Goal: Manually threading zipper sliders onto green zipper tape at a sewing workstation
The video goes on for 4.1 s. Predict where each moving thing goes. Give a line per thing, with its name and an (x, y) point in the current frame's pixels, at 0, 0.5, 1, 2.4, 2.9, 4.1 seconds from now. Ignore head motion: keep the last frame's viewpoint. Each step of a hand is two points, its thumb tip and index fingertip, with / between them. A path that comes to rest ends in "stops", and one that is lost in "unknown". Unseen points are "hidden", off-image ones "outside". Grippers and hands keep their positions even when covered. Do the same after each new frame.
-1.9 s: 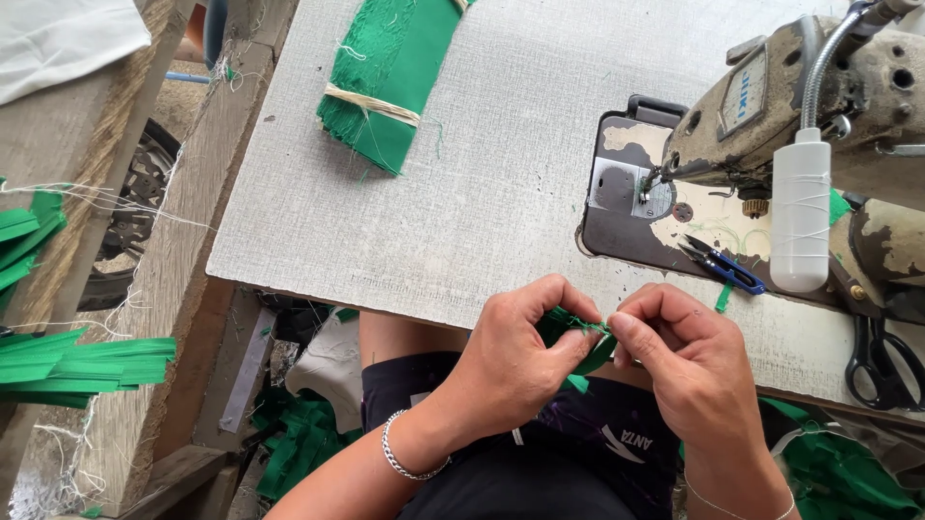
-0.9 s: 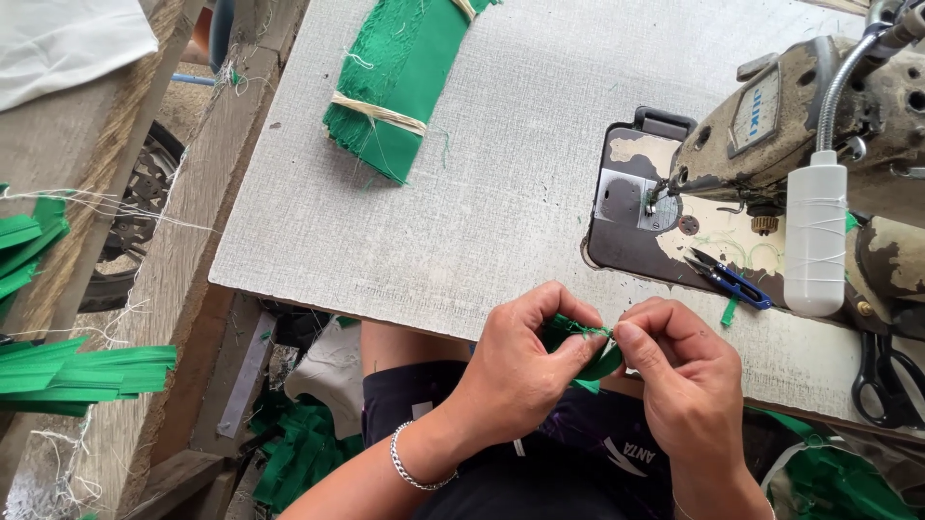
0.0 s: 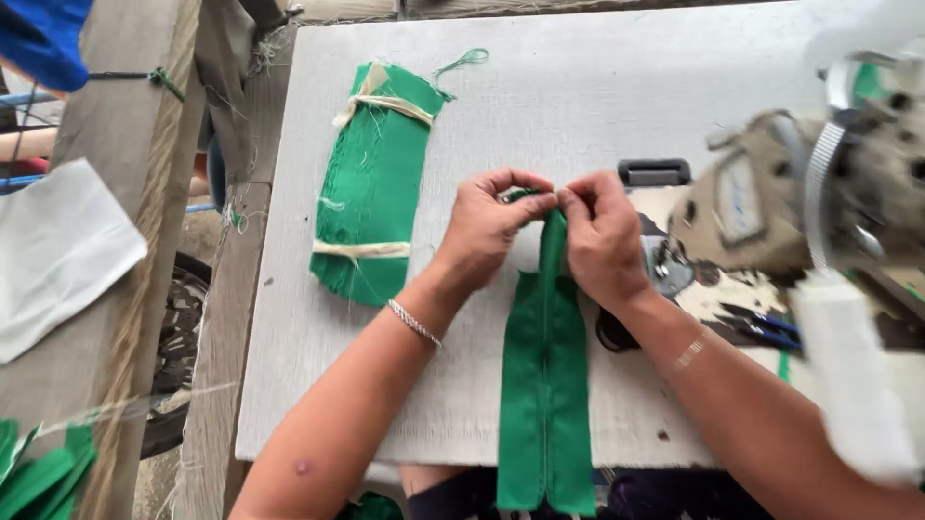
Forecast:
green fabric panel with zipper tape: (546, 376) (541, 320) (534, 325) (533, 325) (531, 326) (538, 326)
small crumpled green fabric scrap: (520, 195) (532, 210) (521, 206) (518, 209) (515, 209) (526, 205)
left hand: (558, 196)/(550, 181) (555, 217)/(512, 214) (541, 210)/(501, 212) (541, 215)/(493, 214) (538, 212)/(495, 212) (544, 207)/(502, 212)
right hand: (567, 190)/(568, 192) (578, 194)/(576, 204) (563, 206)/(563, 228) (562, 216)/(562, 227) (562, 218)/(561, 229) (569, 212)/(565, 231)

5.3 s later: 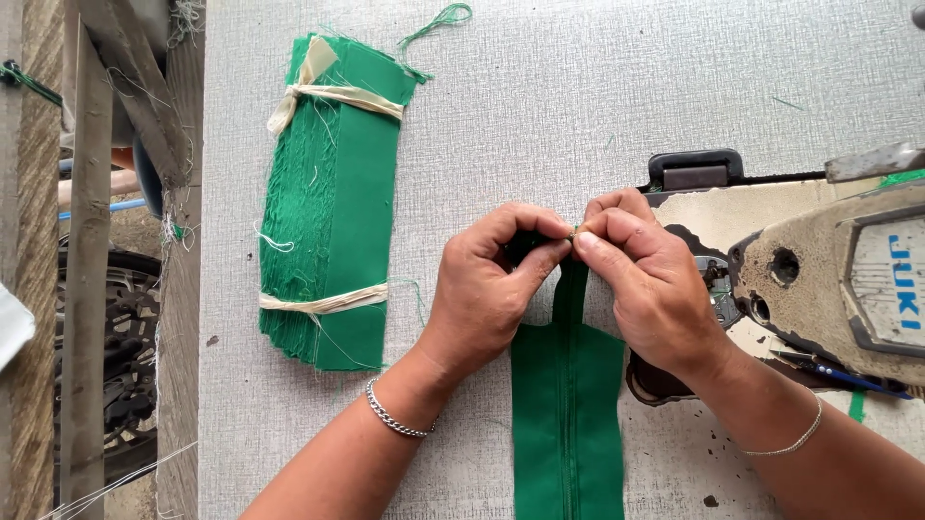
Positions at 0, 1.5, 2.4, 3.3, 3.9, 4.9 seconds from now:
green fabric panel with zipper tape: (567, 404) (569, 409) (570, 407) (577, 416) (596, 454) (490, 427)
small metal zipper slider: (574, 234) (566, 251) (561, 242) (548, 247) hidden outside
small crumpled green fabric scrap: (523, 244) (519, 246) (519, 236) (511, 240) (412, 474) outside
left hand: (569, 246)/(565, 235) (558, 246)/(565, 244) (552, 241)/(559, 228) (542, 240)/(531, 222) (408, 466)/(383, 410) outside
right hand: (585, 235)/(579, 259) (580, 255)/(570, 269) (576, 243)/(562, 243) (572, 232)/(560, 242) (499, 351)/(495, 372) outside

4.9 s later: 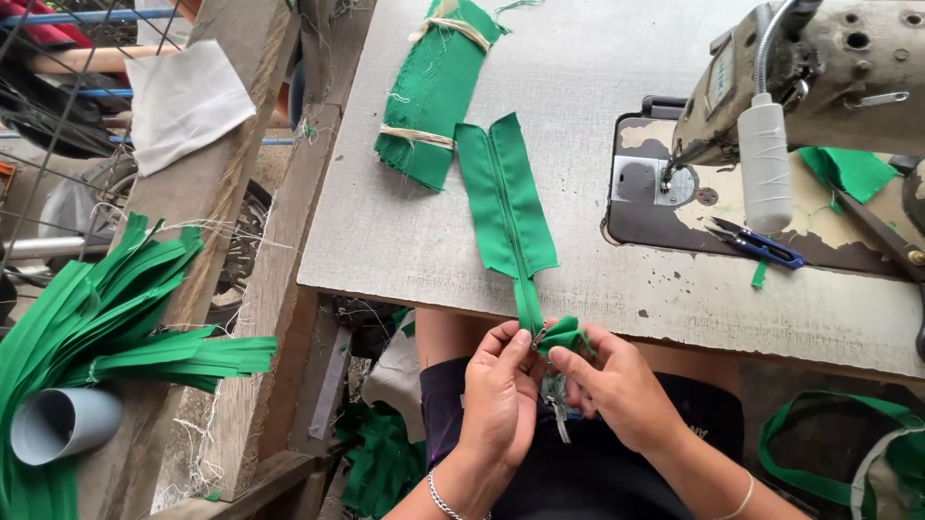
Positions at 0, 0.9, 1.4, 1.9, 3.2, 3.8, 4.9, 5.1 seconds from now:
green fabric panel with zipper tape: (507, 214) (580, 164) (595, 155) (603, 157) (602, 156) (596, 154) stops
small crumpled green fabric scrap: (564, 337) (726, 198) (746, 179) (758, 181) (749, 193) (740, 192) (740, 188) (743, 184)
left hand: (525, 333)/(519, 329) (688, 203)/(689, 200) (718, 188)/(713, 188) (714, 183)/(704, 200) (744, 204)/(729, 217) (737, 194)/(726, 200) (733, 200)/(720, 206) (724, 199)/(713, 201)
right hand: (553, 353)/(540, 331) (692, 203)/(702, 229) (702, 180)/(711, 209) (715, 178)/(721, 212) (720, 198)/(705, 224) (707, 201)/(699, 205) stops

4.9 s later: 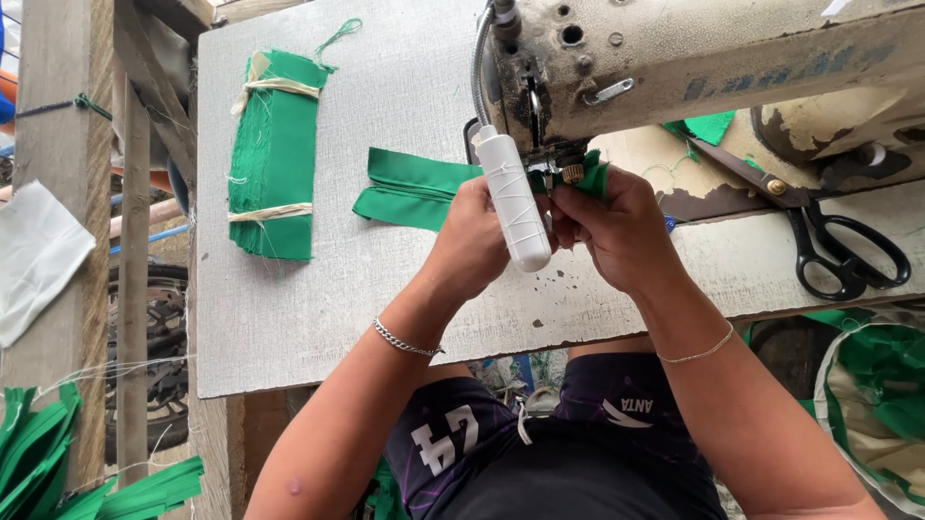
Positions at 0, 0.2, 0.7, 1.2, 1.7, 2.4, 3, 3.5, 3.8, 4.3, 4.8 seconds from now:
green fabric panel with zipper tape: (434, 192) (431, 186) (435, 190) (435, 192) (438, 190) (434, 188) (434, 190) (465, 194) (467, 196) (444, 158) (455, 208)
small crumpled green fabric scrap: (591, 175) (594, 169) (592, 175) (591, 183) (593, 181) (589, 184) (592, 175) (595, 241) (606, 227) (584, 189) (577, 267)
left hand: (563, 210)/(557, 216) (558, 207)/(552, 210) (557, 207)/(545, 213) (558, 228)/(532, 225) (547, 202)/(552, 221) (543, 199)/(533, 218) (542, 205)/(536, 203) (568, 252)/(562, 282) (549, 246)/(551, 240) (499, 161)/(489, 164) (486, 232)/(485, 216)
right hand: (560, 194)/(558, 202) (561, 193)/(560, 196) (559, 195)/(560, 193) (562, 198)/(567, 195) (561, 195)/(563, 190) (554, 204)/(559, 193) (561, 194)/(553, 200) (565, 249)/(558, 251) (576, 238)/(573, 228) (555, 205)/(559, 189) (553, 280)/(551, 254)

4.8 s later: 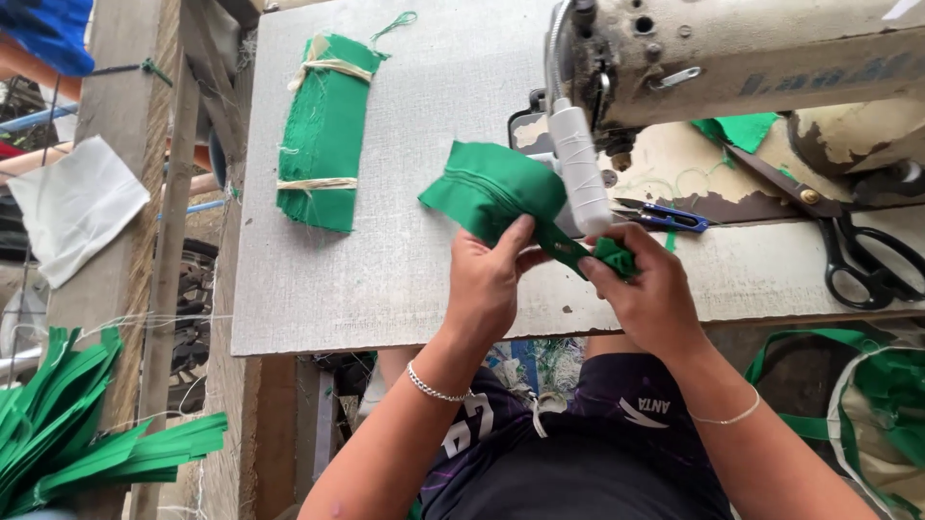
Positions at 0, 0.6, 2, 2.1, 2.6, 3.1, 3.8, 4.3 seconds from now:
green fabric panel with zipper tape: (503, 191) (437, 174) (455, 162) (455, 161) (443, 171) (443, 181) stops
small metal zipper slider: (562, 247) (491, 244) hidden hidden (490, 261) hidden hidden (502, 275)
small crumpled green fabric scrap: (614, 257) (535, 270) (510, 282) (509, 285) (507, 281) (504, 287) (507, 294) (515, 287)
left hand: (533, 214)/(532, 199) (470, 203)/(472, 201) (501, 221)/(483, 208) (501, 221)/(483, 210) (458, 235)/(452, 257) (504, 253)/(517, 270) (499, 254)/(513, 278) (494, 253)/(512, 271)
right hand: (589, 268)/(590, 243) (517, 282)/(508, 283) (496, 252)/(497, 251) (497, 258)/(497, 259) (500, 258)/(502, 265) (504, 269)/(498, 270) (500, 278)/(489, 281) (514, 275)/(509, 269)

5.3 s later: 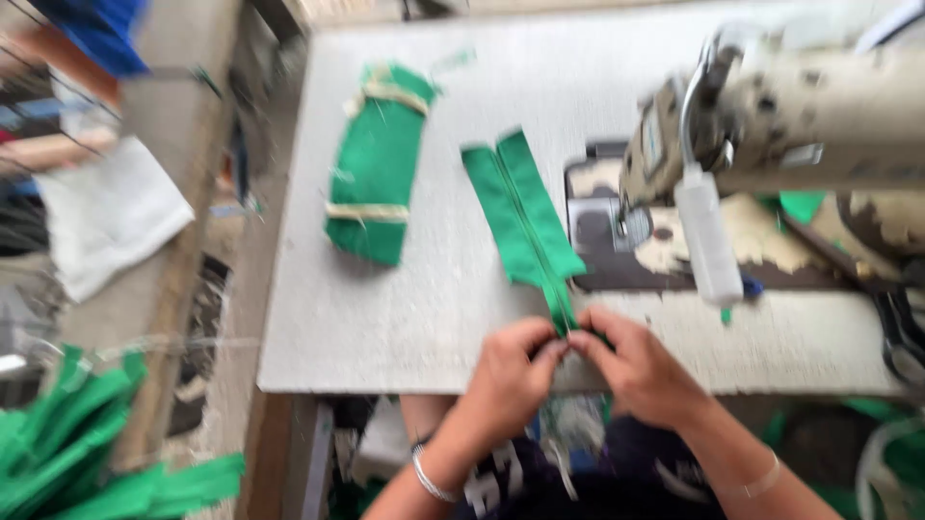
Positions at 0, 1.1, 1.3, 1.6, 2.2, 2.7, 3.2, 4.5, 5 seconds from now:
green fabric panel with zipper tape: (528, 224) (516, 214) (520, 219) (511, 212) (514, 224) (519, 231) (528, 246) (504, 257) (471, 334)
small metal zipper slider: hidden hidden hidden hidden (558, 332) hidden hidden (481, 240) (445, 331)
small crumpled green fabric scrap: hidden hidden hidden hidden (576, 343) (587, 357) (594, 371) (640, 329) (622, 321)
left hand: (564, 343)/(560, 354) (525, 317)/(547, 344) (552, 326)/(554, 349) (544, 325)/(553, 326) (548, 333)/(555, 325) (562, 354)/(562, 335) (561, 360)/(557, 369) (542, 310)/(558, 292) (598, 349)/(603, 322)
right hand: (573, 337)/(579, 351) (554, 326)/(549, 345) (564, 323)/(562, 345) (557, 310)/(549, 323) (554, 343)/(546, 336) (564, 370)/(550, 347) (581, 373)/(579, 380) (644, 350)/(637, 294) (635, 333)/(616, 296)

